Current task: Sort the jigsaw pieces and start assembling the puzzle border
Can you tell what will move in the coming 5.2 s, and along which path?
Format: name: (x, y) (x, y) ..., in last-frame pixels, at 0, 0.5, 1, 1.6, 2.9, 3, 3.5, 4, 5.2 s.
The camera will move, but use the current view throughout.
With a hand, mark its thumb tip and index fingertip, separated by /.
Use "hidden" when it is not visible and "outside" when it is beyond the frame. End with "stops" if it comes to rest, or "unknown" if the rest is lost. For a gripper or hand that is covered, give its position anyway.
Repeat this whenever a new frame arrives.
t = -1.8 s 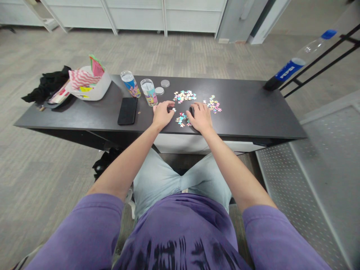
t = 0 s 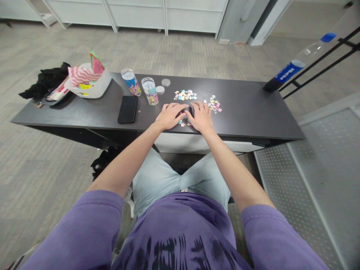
left hand: (183, 114)/(188, 107) (181, 111)/(182, 106) (181, 113)/(181, 104) (183, 114)/(181, 104) (184, 115)/(179, 104) (185, 115)/(180, 104) stops
right hand: (187, 111)/(190, 104) (186, 111)/(186, 106) (191, 110)/(201, 104) (188, 109)/(193, 103) (184, 106)/(187, 99) (185, 107)/(188, 100) (187, 109)/(188, 101) (185, 111)/(186, 105) (184, 113)/(185, 109)

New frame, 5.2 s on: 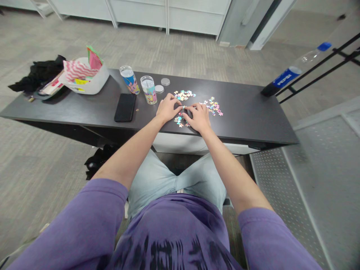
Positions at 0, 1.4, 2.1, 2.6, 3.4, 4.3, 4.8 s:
left hand: (179, 108)/(180, 107) (173, 104)/(173, 102) (169, 103)/(174, 102) (178, 106)/(180, 104) (174, 104)/(177, 102) (180, 107)/(180, 98) (182, 108)/(183, 105)
right hand: (183, 114)/(184, 109) (184, 114)/(182, 110) (185, 114)/(182, 111) (186, 114)/(183, 111) (183, 113)/(182, 103) (187, 109)/(192, 104) (186, 109)/(189, 107)

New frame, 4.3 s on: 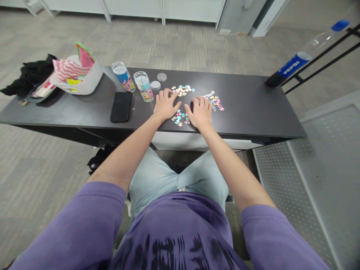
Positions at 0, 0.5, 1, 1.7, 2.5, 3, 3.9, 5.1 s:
orange jigsaw piece: hidden (183, 98) (181, 98) (178, 99) (177, 98) (177, 99) hidden (175, 103)
left hand: (179, 103)/(179, 94) (181, 105)/(182, 101) (180, 103)/(184, 102) (175, 100)/(179, 101) (174, 100)/(176, 99) (174, 100)/(175, 98) (174, 101)/(177, 99) (171, 100)/(177, 102)

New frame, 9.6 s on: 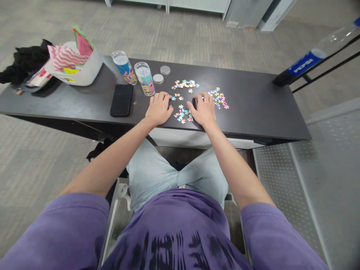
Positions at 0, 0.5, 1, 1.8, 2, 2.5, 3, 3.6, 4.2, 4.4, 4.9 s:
white jigsaw piece: (190, 91) (190, 91) (190, 91) (190, 91) (190, 91) (190, 91) (190, 91) (190, 91) (190, 91) (189, 92) (183, 96)
multicoloured jigsaw piece: (177, 94) (177, 94) (177, 94) (177, 94) (178, 95) (181, 97) (184, 101) hidden hidden hidden hidden
left hand: (170, 107)/(172, 99) (172, 108)/(178, 99) (173, 108)/(177, 96) (174, 103)/(177, 93) (174, 103)/(177, 93) (174, 103)/(180, 97) (175, 104)/(183, 101) (175, 104)/(179, 99) (178, 106)/(183, 101) (178, 106)/(180, 100) (177, 104)/(179, 99)
right hand: (187, 101)/(191, 99) (183, 108)/(185, 98) (183, 108)/(185, 97) (192, 97)/(187, 100) (200, 93)/(191, 95) (185, 104)/(187, 97) (181, 107)/(184, 99) (182, 107)/(185, 98) (185, 96)/(190, 90) (183, 99)/(186, 95) (180, 107)/(181, 100)

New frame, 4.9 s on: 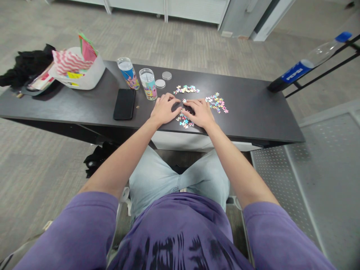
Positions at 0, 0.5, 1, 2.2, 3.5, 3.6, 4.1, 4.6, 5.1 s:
white jigsaw piece: (184, 100) (184, 102) (177, 102) (174, 102) (175, 104) (175, 104) (175, 104) (176, 104) hidden
pale yellow jigsaw piece: hidden (187, 98) (187, 98) (191, 106) (187, 110) (187, 110) hidden hidden hidden
left hand: (179, 108)/(180, 103) (178, 108)/(180, 101) (175, 106)/(177, 102) (170, 104)/(174, 102) (171, 105)/(175, 105) (171, 105)/(176, 105) (173, 107)/(180, 102) stops
right hand: (182, 110)/(183, 104) (183, 108)/(185, 103) (183, 109)/(184, 103) (192, 108)/(191, 106) (188, 109)/(186, 111) (188, 110)/(186, 111) (188, 110)/(187, 110) (188, 109)/(186, 110) (185, 108)/(185, 106)

